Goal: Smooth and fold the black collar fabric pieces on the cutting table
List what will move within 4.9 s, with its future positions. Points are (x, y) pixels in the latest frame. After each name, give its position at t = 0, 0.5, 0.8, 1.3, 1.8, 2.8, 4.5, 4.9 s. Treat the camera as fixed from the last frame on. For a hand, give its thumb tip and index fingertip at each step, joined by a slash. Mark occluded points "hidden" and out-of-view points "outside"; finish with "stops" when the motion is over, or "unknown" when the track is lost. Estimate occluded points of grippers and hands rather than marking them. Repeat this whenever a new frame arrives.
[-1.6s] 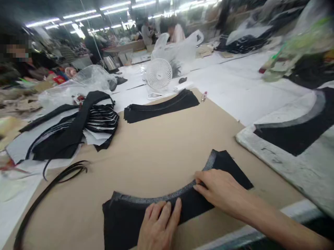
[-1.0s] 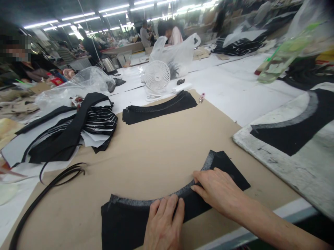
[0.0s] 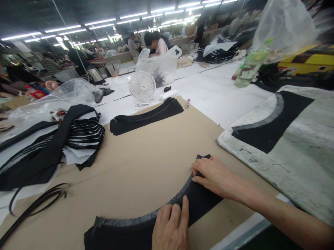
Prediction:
black curved collar fabric piece: (168, 218) (168, 217) (168, 217) (169, 218) (170, 218) (170, 217) (159, 232) (156, 232)
left hand: (177, 217)/(185, 197) (178, 216)/(185, 197) (179, 214)/(185, 196) (190, 205)/(193, 189) (194, 200)/(195, 185) (197, 197)/(196, 183) (101, 233)/(108, 210) (100, 232)/(103, 226)
right hand: (196, 176)/(198, 178) (198, 176)/(199, 179) (195, 176)/(197, 179) (197, 178)/(198, 168) (204, 162)/(201, 161) (202, 160)/(198, 156) unknown

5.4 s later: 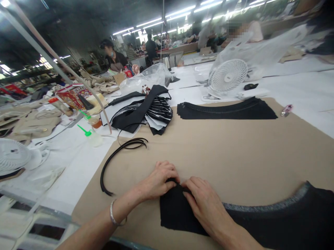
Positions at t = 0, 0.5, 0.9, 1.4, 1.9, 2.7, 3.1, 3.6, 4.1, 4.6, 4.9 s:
black curved collar fabric piece: (237, 222) (236, 222) (237, 221) (236, 222) (236, 222) (235, 221) (231, 219) (232, 220) (233, 221) (235, 221) (236, 222)
left hand: (175, 184)/(180, 186) (173, 185)/(179, 188) (169, 183)/(180, 184) (163, 187)/(173, 186) (161, 189)/(173, 185) (163, 186)/(171, 185) (160, 178)/(166, 173) (161, 176)/(167, 180) (163, 172)/(159, 181) (162, 177)/(162, 182) (162, 177)/(162, 182)
right hand: (189, 192)/(182, 192) (191, 198)/(182, 193) (192, 200)/(182, 192) (181, 193)/(175, 185) (182, 192)/(174, 181) (182, 193)/(174, 183) (180, 192)/(173, 182) (181, 188)/(171, 185) (181, 189)/(174, 188) (183, 189)/(174, 186) (183, 189)/(174, 183)

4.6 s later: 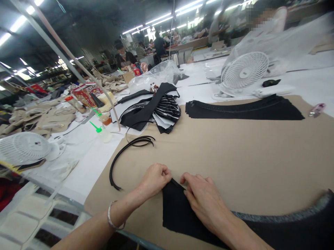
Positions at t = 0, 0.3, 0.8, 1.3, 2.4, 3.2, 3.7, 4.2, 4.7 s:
black curved collar fabric piece: (249, 231) (250, 231) (251, 230) (252, 231) (252, 231) (257, 236) stops
left hand: (169, 177)/(169, 181) (169, 176)/(169, 181) (169, 175)/(170, 180) (170, 176)/(169, 181) (166, 188)/(176, 181) (165, 190)/(182, 185) (166, 191)/(182, 186) (182, 197)/(191, 189) (187, 200)/(198, 195)
right hand: (191, 191)/(181, 186) (191, 190)/(181, 184) (189, 191)/(178, 184) (189, 191)/(177, 184) (189, 191)/(179, 188) (194, 196)/(185, 185) (195, 197)/(187, 193) (202, 205)/(195, 195) (207, 207)/(203, 203)

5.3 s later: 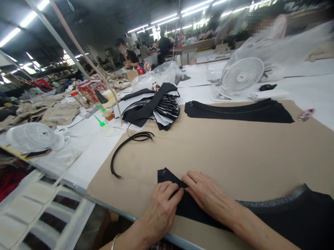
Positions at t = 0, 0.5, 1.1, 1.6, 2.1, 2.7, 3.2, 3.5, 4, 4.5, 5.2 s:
left hand: (176, 199)/(187, 190) (176, 201)/(185, 190) (177, 202)/(184, 190) (177, 201)/(184, 189) (177, 200)/(183, 189) (175, 198)/(185, 189) (182, 186)/(190, 187) (184, 184)/(193, 187) (186, 184)/(194, 190) (184, 191)/(194, 188) (178, 198)/(195, 189)
right hand: (191, 187)/(185, 188) (189, 187)/(187, 192) (186, 183)/(187, 188) (187, 185)/(185, 187) (187, 182)/(186, 188) (193, 190)/(188, 183) (195, 192)/(195, 191) (200, 194)/(196, 192) (203, 194)/(195, 193) (206, 197)/(196, 195) (211, 198)/(208, 204)

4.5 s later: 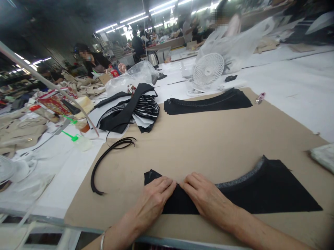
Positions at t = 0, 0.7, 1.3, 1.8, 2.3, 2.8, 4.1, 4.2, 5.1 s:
black curved collar fabric piece: (211, 200) (214, 200) (216, 200) (220, 202) (224, 204) (229, 205) (232, 206) (231, 205) (237, 207)
left hand: (169, 191)/(178, 185) (165, 199)/(180, 186) (172, 197)/(186, 186) (178, 197)/(193, 190) (188, 197)/(205, 192) (199, 202)/(218, 194) (235, 197)/(245, 190) (236, 196)/(247, 191) (223, 210)/(234, 196)
right hand: (191, 191)/(182, 191) (194, 191)/(192, 197) (207, 192)/(205, 198) (217, 193)/(220, 200) (233, 196)/(236, 199) (245, 196)/(250, 201) (254, 194)/(254, 188) (255, 192)/(254, 188) (263, 193)/(269, 203)

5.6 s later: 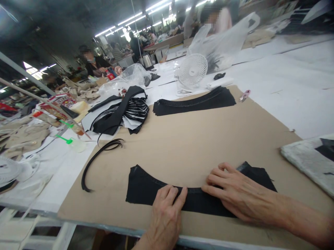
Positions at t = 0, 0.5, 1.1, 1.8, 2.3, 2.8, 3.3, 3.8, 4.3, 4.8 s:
black curved collar fabric piece: (196, 200) (193, 201) (192, 202) (191, 201) (189, 201) (183, 201) (184, 203) stops
left hand: (177, 202)/(187, 188) (173, 201)/(182, 189) (172, 202)/(181, 189) (161, 200)/(172, 186) (157, 193)/(163, 181) (145, 185)/(152, 175) (186, 195)/(200, 194) (190, 204)/(202, 194) (186, 198)/(200, 193) (187, 205)/(200, 194)
right hand: (218, 195)/(209, 197) (202, 199)/(193, 197) (199, 200)/(190, 198) (197, 202)/(180, 192) (199, 200)/(179, 191) (206, 198)/(201, 189) (210, 196)/(204, 196) (216, 198)/(206, 198) (217, 197)/(204, 196) (217, 198)/(207, 197)

